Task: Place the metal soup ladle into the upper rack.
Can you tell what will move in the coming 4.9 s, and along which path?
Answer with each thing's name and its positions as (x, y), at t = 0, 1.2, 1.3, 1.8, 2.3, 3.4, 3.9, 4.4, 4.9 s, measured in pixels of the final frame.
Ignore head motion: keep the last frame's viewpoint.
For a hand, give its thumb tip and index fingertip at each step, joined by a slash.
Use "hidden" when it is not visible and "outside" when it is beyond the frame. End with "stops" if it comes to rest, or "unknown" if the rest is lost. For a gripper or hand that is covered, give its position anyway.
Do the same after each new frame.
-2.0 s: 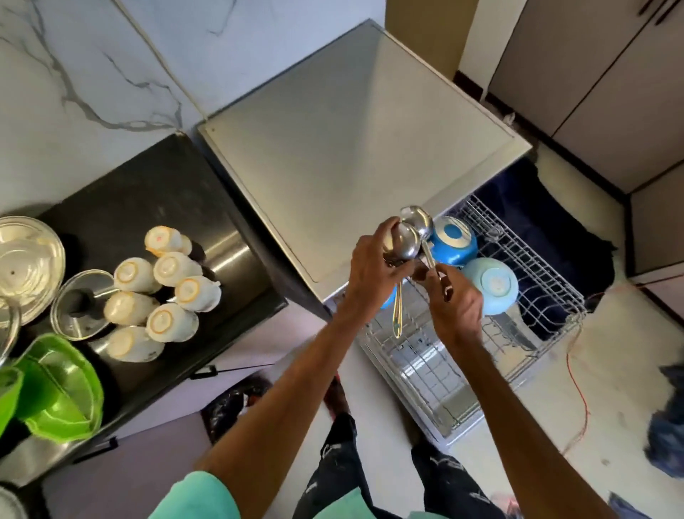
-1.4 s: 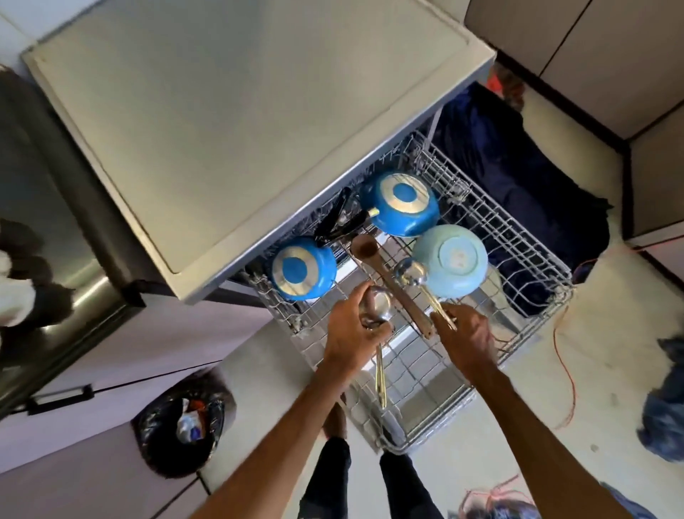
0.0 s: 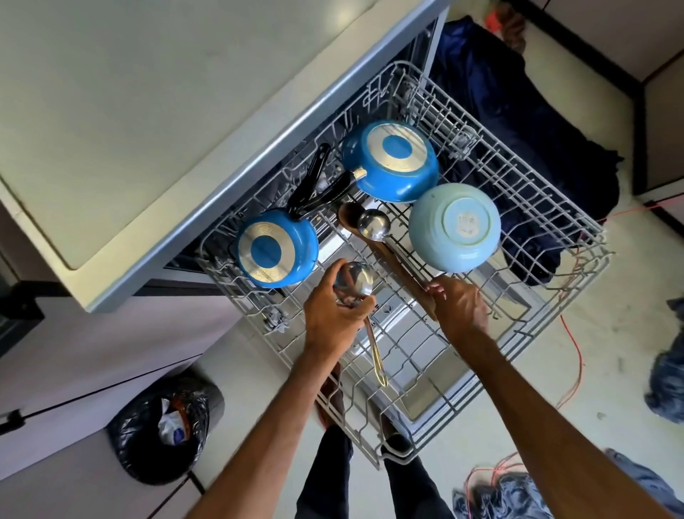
steel soup ladle with golden handle: (362, 307) (376, 308) (376, 310) (378, 312) (397, 299) (420, 279) (435, 298) (447, 278) (463, 315)
left hand: (376, 299)/(353, 262) (390, 302)/(359, 262) (394, 302)/(360, 262) (396, 305)/(370, 266) (412, 288)/(384, 251) (399, 273)/(397, 255) (417, 286)/(411, 264) (451, 280)/(449, 272) (434, 329)/(457, 289)
right hand: (431, 293)/(428, 285) (429, 298)/(429, 289) (430, 300)/(432, 292) (432, 296)/(442, 281) (425, 291)/(419, 297) (447, 298)/(441, 286) (460, 326)/(461, 321) (445, 308)/(447, 297) (469, 321)/(465, 300)

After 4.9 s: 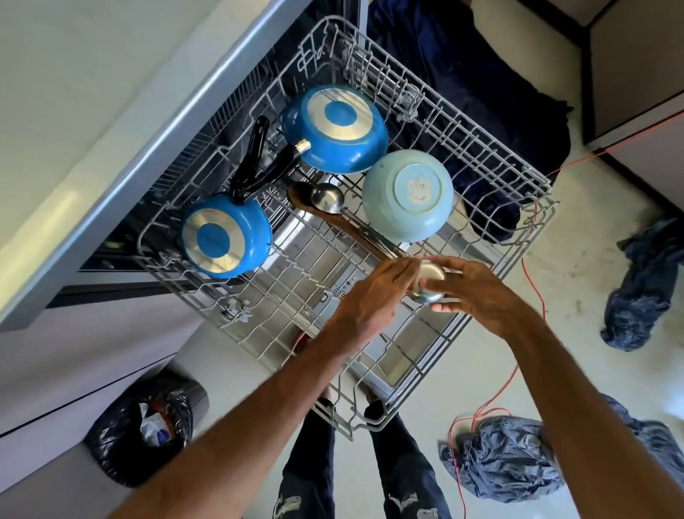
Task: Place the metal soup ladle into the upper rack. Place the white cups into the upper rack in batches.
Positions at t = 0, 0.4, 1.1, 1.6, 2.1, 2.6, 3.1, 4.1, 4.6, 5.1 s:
steel soup ladle with golden handle: (423, 281) (413, 282) (412, 289) (405, 287) (417, 293) stops
white cup: hidden hidden hidden hidden outside outside outside outside outside (237, 330)
white cup: hidden hidden hidden hidden outside outside outside outside (121, 410) (323, 306)
left hand: (396, 299)/(413, 256) (384, 299)/(390, 256) (379, 296)/(388, 261) (363, 313)/(369, 275) (150, 396)/(164, 338) outside outside outside outside (246, 364)/(189, 304)
right hand: (426, 287)/(423, 266) (406, 301)/(427, 271) (428, 292)/(420, 279) (420, 300)/(413, 288) (216, 337)/(211, 317) outside outside outside outside (278, 369)/(309, 301)

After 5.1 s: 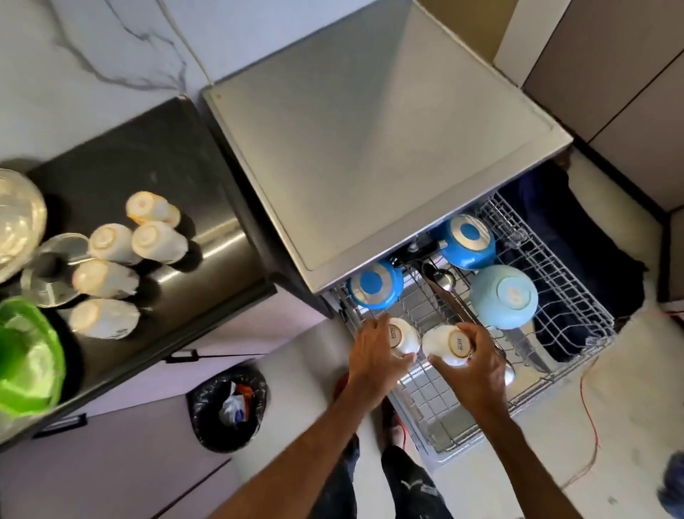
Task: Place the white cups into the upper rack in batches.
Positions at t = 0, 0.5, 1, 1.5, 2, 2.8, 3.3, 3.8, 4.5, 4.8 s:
white cup: (401, 337) (407, 315) stops
white cup: (447, 344) (446, 338) (437, 337) (439, 342) (423, 344) hidden hidden hidden (424, 343) (424, 343)
white cup: (159, 242) (159, 242) (159, 242) (159, 242) (159, 242) (159, 242) (159, 242) (158, 240) (264, 268) (390, 335)
white cup with orange stains: (152, 209) (152, 209) (152, 209) (152, 209) (152, 209) (152, 209) (152, 209) (148, 209) (194, 240) (320, 341)
left hand: (416, 353)/(391, 313) (417, 326)/(394, 294) (421, 330)/(397, 302) (404, 336)/(403, 307) (396, 344)/(398, 330) (302, 325)/(314, 316) (115, 289)/(114, 271) (123, 232)/(103, 194) (190, 257)/(163, 215) (335, 366)/(307, 319)
right hand: (430, 363)/(460, 332) (433, 345)/(458, 324) (424, 345)/(445, 321) (425, 348)/(444, 327) (414, 354)/(427, 328) (324, 311)/(334, 298) (131, 266)/(140, 238) (129, 259)/(143, 216) (228, 281)/(269, 242) (362, 351)/(397, 313)

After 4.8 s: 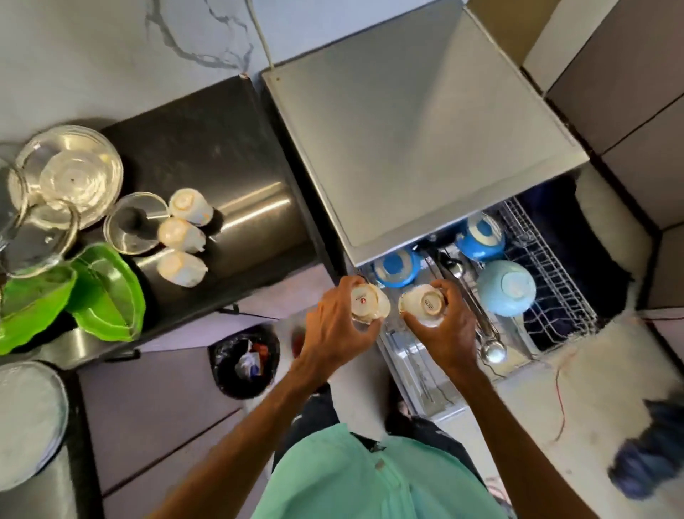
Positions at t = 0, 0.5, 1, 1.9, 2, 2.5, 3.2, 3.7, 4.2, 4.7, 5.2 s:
white cup: (423, 304) (493, 346) (451, 340) stops
white cup with orange stains: (369, 303) (446, 345) (434, 343) (452, 347) (463, 357) (475, 364) (459, 364) stops
left hand: (385, 322)/(364, 284) (461, 359)/(441, 326) (446, 353)/(429, 326) (458, 361)/(448, 330) (469, 371)/(459, 339) (474, 380)/(461, 346) (443, 368)/(444, 351) (420, 358)/(424, 344) (283, 334)/(286, 319) (171, 285)/(130, 268) (195, 280)/(168, 258)
right hand: (402, 314)/(433, 287) (479, 354)/(504, 333) (440, 353)/(456, 329) (471, 352)/(475, 337) (479, 355)/(476, 347) (461, 373)/(476, 354) (445, 375)/(466, 355) (439, 357)/(456, 342) (326, 301)/(330, 297) (179, 253)/(160, 221) (200, 253)/(179, 222)

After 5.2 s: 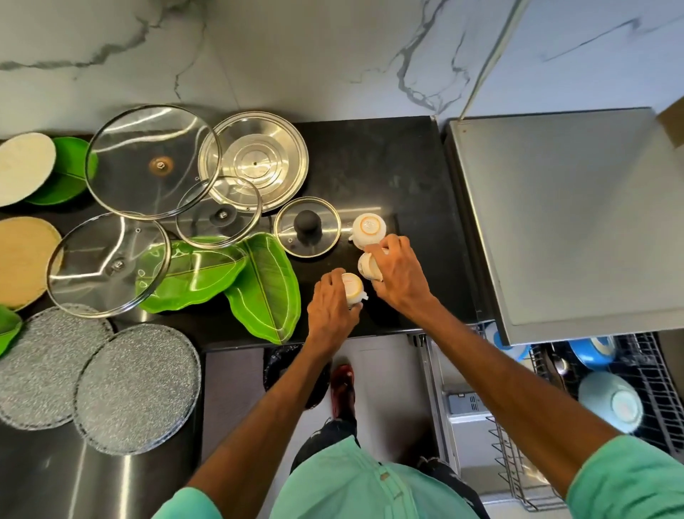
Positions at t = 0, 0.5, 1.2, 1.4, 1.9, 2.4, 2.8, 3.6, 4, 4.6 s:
white cup: (371, 265) (505, 331) (615, 402) (580, 381) (545, 372) stops
white cup: (351, 289) (449, 330) (585, 390) (555, 374) (544, 366) (557, 385) (571, 408) (558, 395) stops
left hand: (363, 308)/(343, 276) (475, 352)/(450, 315) (607, 412)/(590, 376) (574, 390)/(560, 361) (563, 382)/(546, 353) (567, 402)/(562, 372) (564, 421)/(573, 391) (543, 393)/(547, 380) (542, 396)/(549, 385) (543, 400)/(549, 390)
right hand: (377, 283)/(371, 248) (502, 336)/(523, 321) (605, 404)/(631, 397) (570, 386)/(593, 376) (535, 381)/(553, 358) (583, 397)/(585, 388) (570, 407)/(580, 400) (554, 396)/(573, 400) (547, 393)/(570, 393) (545, 409)/(573, 407)

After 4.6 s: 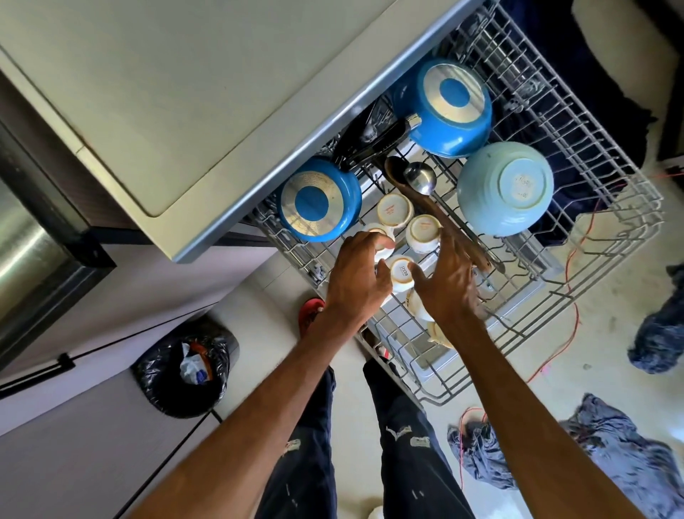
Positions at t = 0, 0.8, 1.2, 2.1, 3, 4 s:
white cup: outside outside outside outside outside (459, 265)
left hand: (386, 263)/(389, 243) (376, 270)/(382, 247) (352, 271)/(359, 248) outside outside (445, 342)/(438, 324)
right hand: (409, 266)/(447, 234) (404, 270)/(437, 244) (390, 272)/(411, 242) outside outside (454, 294)/(471, 255)

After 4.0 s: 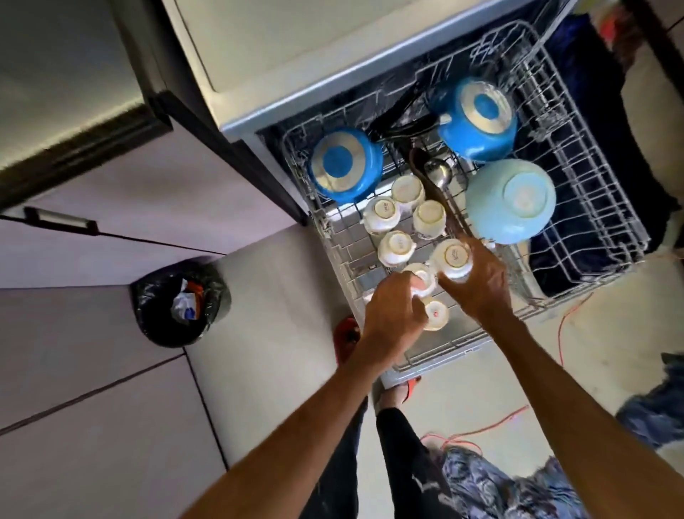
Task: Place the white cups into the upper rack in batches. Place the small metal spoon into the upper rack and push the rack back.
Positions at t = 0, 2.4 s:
white cup: (452, 259) (428, 253)
grey wire dishwasher rack: (462, 201) (434, 215)
left hand: (418, 301)/(416, 287) (474, 367)/(463, 349)
right hand: (439, 273)/(464, 243) (487, 332)/(479, 335)

